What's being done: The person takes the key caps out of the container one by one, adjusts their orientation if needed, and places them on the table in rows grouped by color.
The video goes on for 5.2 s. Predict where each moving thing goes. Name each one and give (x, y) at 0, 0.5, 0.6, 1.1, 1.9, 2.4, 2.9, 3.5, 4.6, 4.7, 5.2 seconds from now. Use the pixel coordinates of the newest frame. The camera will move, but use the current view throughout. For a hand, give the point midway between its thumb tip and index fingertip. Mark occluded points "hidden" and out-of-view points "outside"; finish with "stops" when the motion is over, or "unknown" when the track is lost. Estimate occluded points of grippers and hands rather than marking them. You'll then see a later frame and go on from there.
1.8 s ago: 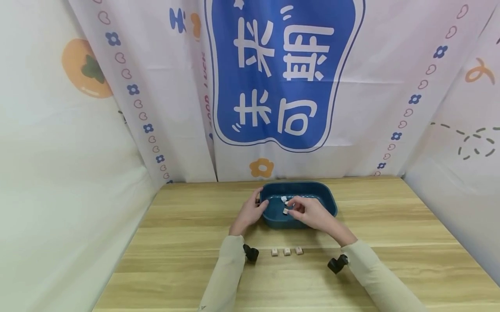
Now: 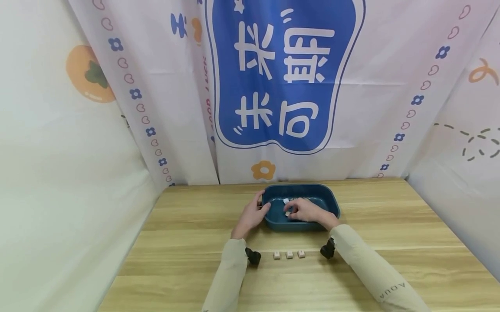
pale pink key cap: (287, 214) (289, 213) (289, 213) (288, 213) (292, 206) (295, 208) (301, 211) (304, 222) (314, 241) (313, 243) (314, 251)
right hand: (279, 214) (280, 213) (279, 213) (279, 213) (283, 208) (285, 209) (291, 212) (294, 223) (304, 243) (304, 244) (304, 252)

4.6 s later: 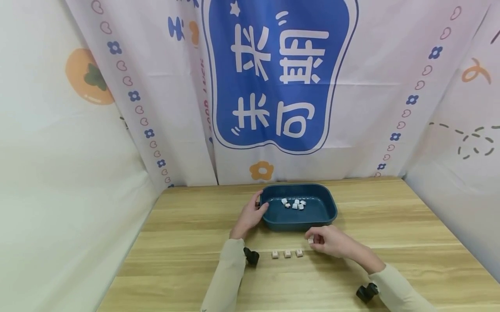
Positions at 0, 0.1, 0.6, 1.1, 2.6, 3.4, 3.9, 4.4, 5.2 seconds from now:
pale pink key cap: (311, 240) (311, 242) (312, 250) stops
right hand: (301, 242) (301, 243) (302, 251) (301, 252) (295, 227) (286, 209) (280, 206) stops

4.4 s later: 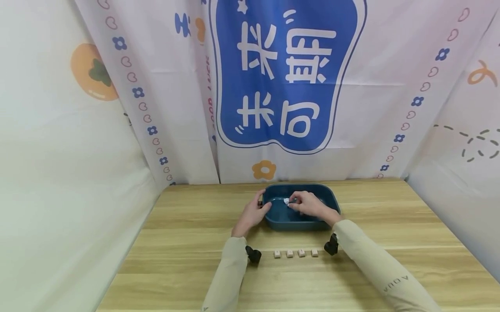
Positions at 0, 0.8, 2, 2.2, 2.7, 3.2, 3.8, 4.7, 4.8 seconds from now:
pale pink key cap: (290, 205) (290, 205) (290, 202) (291, 203) (291, 200) (291, 202) (296, 208) (313, 220) (315, 222)
right hand: (282, 204) (282, 203) (282, 206) (282, 204) (282, 201) (283, 203) (288, 209) (304, 220) (306, 221)

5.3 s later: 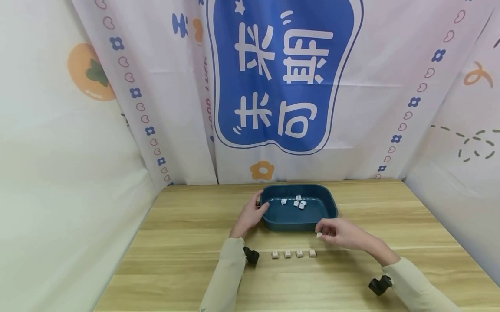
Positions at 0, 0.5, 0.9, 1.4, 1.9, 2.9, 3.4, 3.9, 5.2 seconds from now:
pale pink key cap: (320, 236) (323, 245) (324, 251) (325, 253) stops
right hand: (311, 235) (315, 246) (314, 251) (315, 253) (316, 251) (305, 219) (295, 210) (286, 206) (276, 199)

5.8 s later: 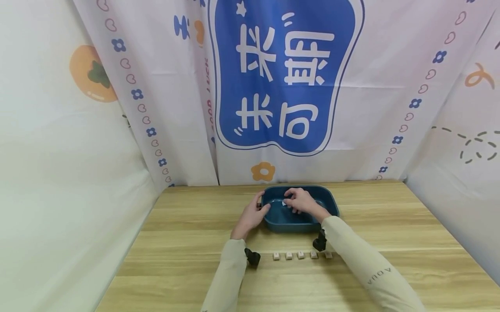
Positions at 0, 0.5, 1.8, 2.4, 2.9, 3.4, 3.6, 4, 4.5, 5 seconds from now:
white key cap: (284, 203) (285, 203) (285, 201) (289, 198) (291, 198) (294, 201) (295, 203) (293, 211) (292, 219) (290, 230)
right hand: (277, 199) (277, 200) (277, 201) (282, 198) (283, 198) (286, 200) (286, 203) (286, 212) (284, 219) (282, 230)

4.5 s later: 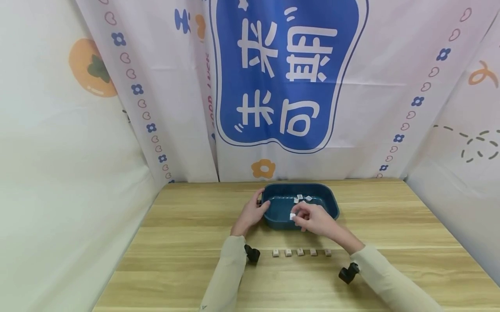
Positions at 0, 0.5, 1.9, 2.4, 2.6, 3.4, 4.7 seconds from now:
white key cap: (292, 217) (290, 228) (279, 258) (278, 262) (277, 264) stops
right hand: (285, 217) (282, 227) (271, 258) (270, 262) (269, 265) (270, 267) (280, 225)

